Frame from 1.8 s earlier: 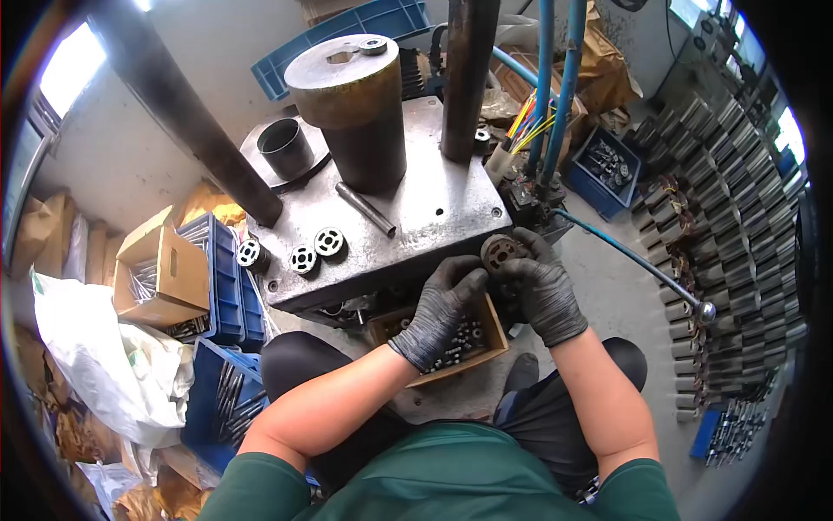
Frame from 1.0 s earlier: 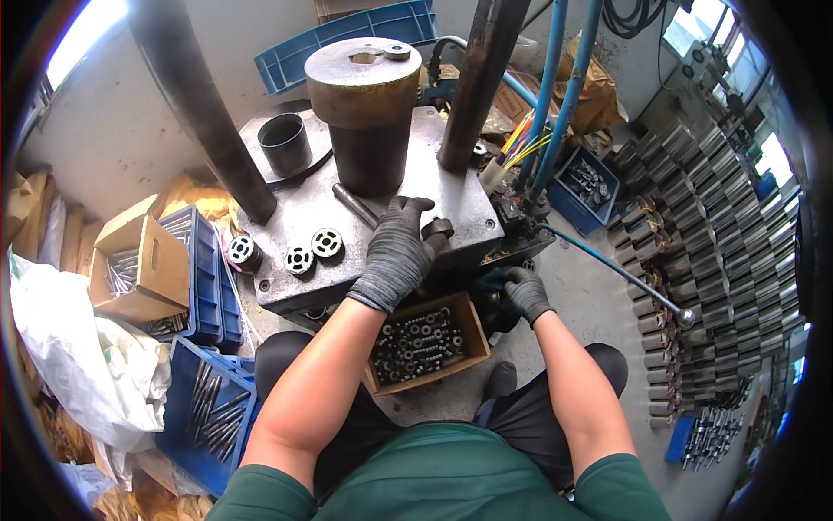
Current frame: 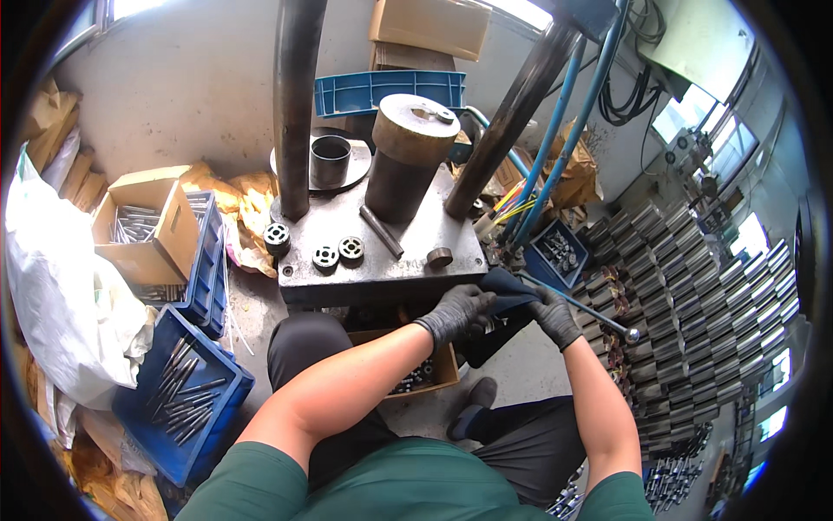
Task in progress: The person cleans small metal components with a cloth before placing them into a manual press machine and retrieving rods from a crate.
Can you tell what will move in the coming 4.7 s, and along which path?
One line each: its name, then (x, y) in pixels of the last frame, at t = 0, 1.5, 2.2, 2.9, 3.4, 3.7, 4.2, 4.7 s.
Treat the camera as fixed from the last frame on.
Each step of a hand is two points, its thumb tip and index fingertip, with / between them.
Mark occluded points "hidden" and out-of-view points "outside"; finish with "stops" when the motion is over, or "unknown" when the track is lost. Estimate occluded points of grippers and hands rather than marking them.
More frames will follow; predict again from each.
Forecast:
round slotted metal rotor core: (440, 258) (431, 260) (475, 289) (489, 298) (501, 306) (491, 296) (487, 303) (484, 309)
dark blue cloth: (501, 302) (525, 304) (535, 289) (489, 298) (496, 293) (496, 304) (500, 289) (510, 293)
left hand: (496, 291)/(489, 303) (433, 263)/(434, 239) (477, 300)/(484, 258) (491, 311)/(495, 262) (508, 318)/(497, 275) (499, 308)/(490, 284) (487, 318)/(482, 296) (491, 318)/(485, 297)
right hand: (524, 301)/(522, 297) (543, 294)/(537, 288) (548, 289)/(535, 281) (490, 301)/(482, 294) (483, 317)/(473, 302) (492, 308)/(476, 300) (508, 296)/(488, 287) (513, 293)/(491, 281)

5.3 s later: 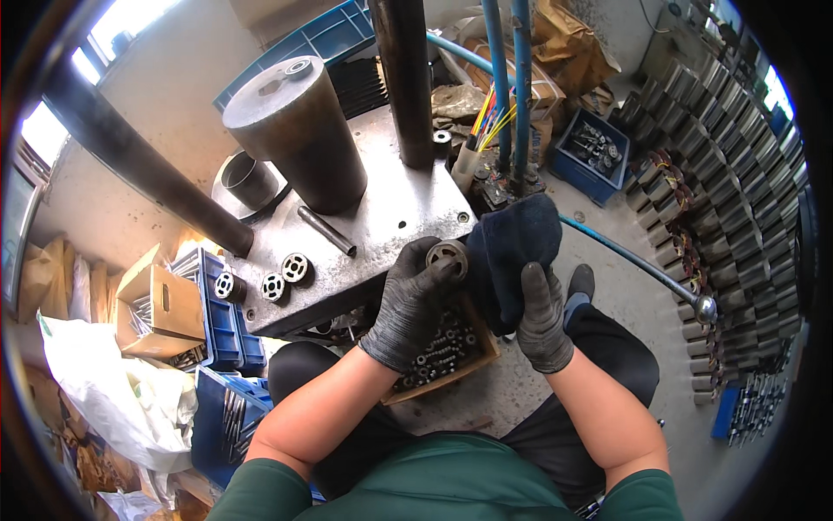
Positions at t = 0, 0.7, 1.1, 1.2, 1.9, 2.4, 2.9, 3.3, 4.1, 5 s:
round slotted metal rotor core: (446, 259) (499, 313) (481, 294) (477, 290) (501, 260) (463, 280) (474, 282) hidden hidden (492, 294)
dark blue cloth: (513, 250) (507, 248) (478, 255) (499, 248) (512, 255) (511, 257) (495, 262) (478, 267) (495, 260) (523, 247)
left hand: (449, 258)/(444, 242) (500, 324)/(501, 298) (485, 307)/(474, 272) (480, 305)/(470, 271) (470, 284)/(458, 264) (476, 290)/(462, 265) (478, 290)/(473, 271) (486, 289)/(477, 256) (473, 274)/(481, 268) (490, 312)/(494, 282)
right hand: (532, 263)/(501, 232) (519, 240)/(498, 229) (488, 273)/(473, 246) (494, 265)/(489, 242) (520, 257)/(504, 237) (547, 247)/(518, 233) (506, 257)/(481, 246) (474, 274)/(473, 254) (485, 292)/(477, 253) (543, 254)/(517, 230)

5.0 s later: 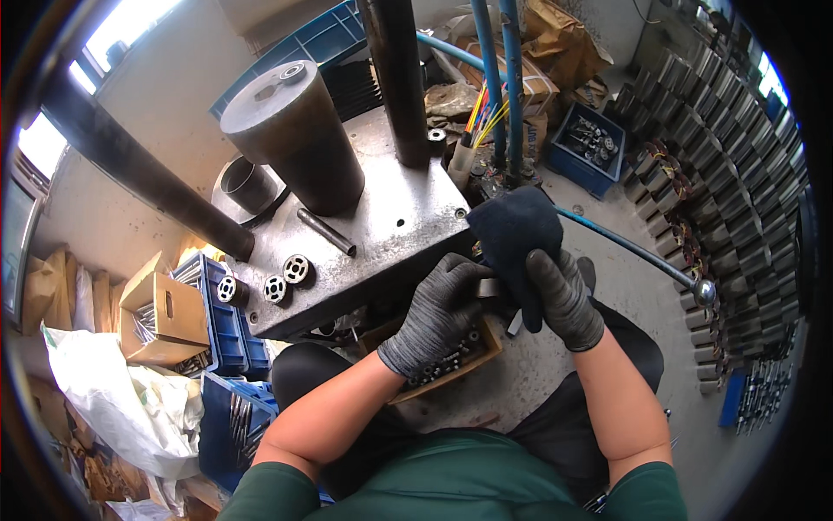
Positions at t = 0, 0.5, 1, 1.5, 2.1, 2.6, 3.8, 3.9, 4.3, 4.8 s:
round slotted metal rotor core: (489, 288) (463, 273) (456, 272) (448, 271) (466, 289) (419, 226) (411, 214) (387, 210) (255, 98) (266, 89)
dark blue cloth: (515, 240) (515, 250) (499, 251) (503, 221) (508, 292) stops
left hand: (488, 306)/(490, 276) (474, 292)/(472, 262) (475, 292)/(484, 264) (469, 295)/(459, 261) (475, 306)/(469, 270) (427, 236)/(408, 216) (416, 218)/(392, 183) (403, 220)/(371, 188) (260, 118)/(252, 90) (278, 95)/(269, 81)
right hand: (536, 245)/(510, 223) (509, 239)/(502, 217) (492, 276)/(483, 240) (521, 235)/(519, 208) (496, 293)/(496, 277) (530, 298)/(534, 284) (527, 304)/(521, 282) (517, 308)/(508, 290) (493, 322)/(488, 302) (514, 302)/(505, 285)

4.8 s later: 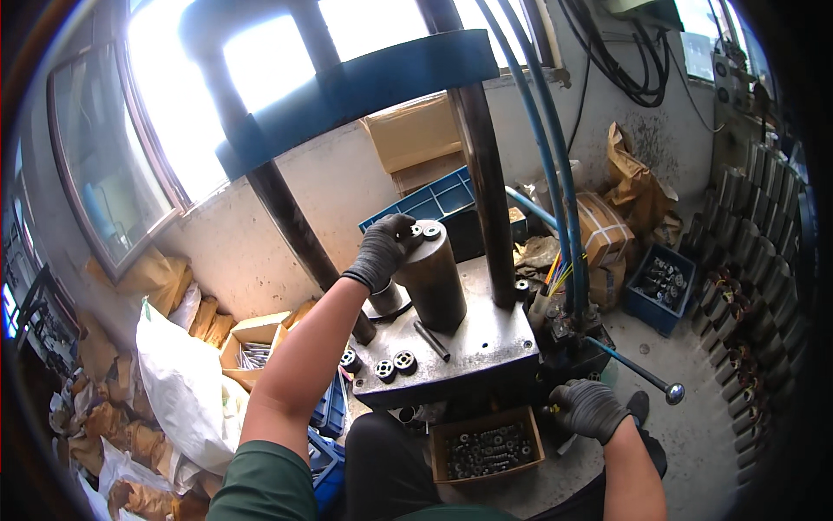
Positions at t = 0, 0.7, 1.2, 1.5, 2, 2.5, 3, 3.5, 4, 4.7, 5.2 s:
slim stepped steel shaft: hidden hidden hidden hidden hidden (292, 439) (454, 333) (513, 360) (511, 358) (467, 352) (494, 364)
left hand: (420, 237)/(415, 225) (337, 346)/(331, 330) (283, 462)/(278, 457) (315, 478)/(311, 470) (330, 464)/(331, 465) (275, 436)/(272, 433) (458, 363)/(483, 354) (517, 394)/(528, 389) (520, 392)/(528, 385) (480, 376)/(495, 368) (504, 384)/(515, 379)
right hand: (555, 412)/(552, 400) (569, 392)/(568, 369) (591, 390)/(583, 386) (597, 409)/(589, 406) (564, 414)/(568, 410) (539, 448)/(559, 427) (520, 449)/(517, 443) (511, 463)/(507, 452) (504, 457)/(502, 445) (504, 364)/(504, 352) (518, 327)/(518, 317)

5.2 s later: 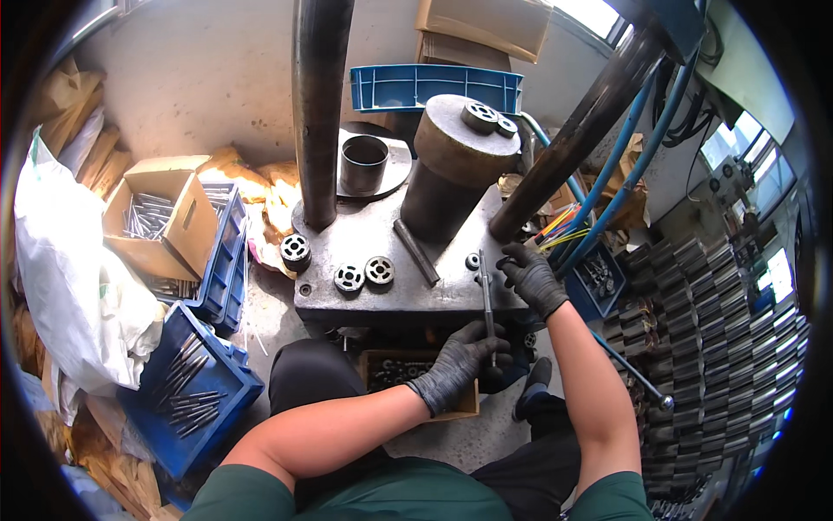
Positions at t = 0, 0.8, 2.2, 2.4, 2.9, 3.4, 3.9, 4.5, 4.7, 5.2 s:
slim stepped steel shaft: (488, 307) (517, 352) (447, 320) (432, 304) (416, 298) (454, 119) (441, 94) (447, 82) (453, 83) (461, 80)
dark steel tube: (416, 253) (416, 253) (416, 253) (411, 247) (407, 250) (387, 31) (427, 8) (455, 18) (459, 22) (469, 17)
small steel bearing: hidden (526, 337) (441, 305) (426, 290) (417, 303) hidden hidden (451, 64) (457, 67) (465, 63)
left hand: (501, 336)/(504, 331) (501, 388)/(502, 387) (460, 327)/(462, 329) (444, 311)/(444, 313) (431, 329)/(429, 306) (456, 111)/(452, 69) (447, 78)/(450, 52) (458, 90)/(454, 70) (455, 91)/(460, 81) (469, 84)/(469, 84)
right hand: (501, 266)/(500, 255) (547, 323)/(534, 310) (515, 352)/(509, 342) (514, 354)/(510, 342) (514, 362)/(511, 346) (497, 377)/(495, 361) (485, 375)/(483, 359) (482, 403)/(477, 376) (530, 408)/(526, 388) (617, 404)/(617, 378)

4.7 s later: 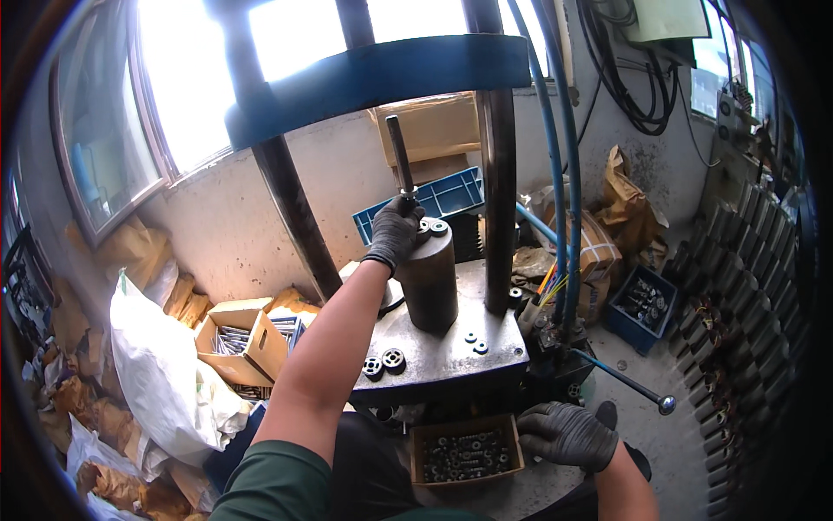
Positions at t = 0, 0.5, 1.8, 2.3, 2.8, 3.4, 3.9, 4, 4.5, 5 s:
dark steel tube: (400, 154) (400, 149) (417, 144) (415, 145) (416, 154) (411, 151) (407, 161) (408, 160) (412, 164) (414, 166)
blue lever with metal ball knob: (621, 376) (616, 373) (607, 397) (607, 394) (618, 349) (606, 396) (606, 388) (610, 392) (607, 390) (606, 383)
left hand: (415, 211)/(416, 202) (417, 203)/(419, 203) (429, 202)/(425, 200) (429, 204)/(425, 200) (430, 200)/(413, 190) (414, 191)/(420, 191) (411, 195)/(418, 198) (412, 196)/(419, 197) (416, 200)/(423, 200) (415, 202)/(422, 200)
right hand: (523, 443)/(520, 427) (625, 421)/(628, 395) (610, 462)/(627, 453) (626, 457)/(625, 449) (653, 308)/(655, 298) (613, 460)/(616, 448) (625, 440)/(622, 426) (626, 451)/(622, 439) (623, 449)/(622, 436) (628, 436)/(625, 426)

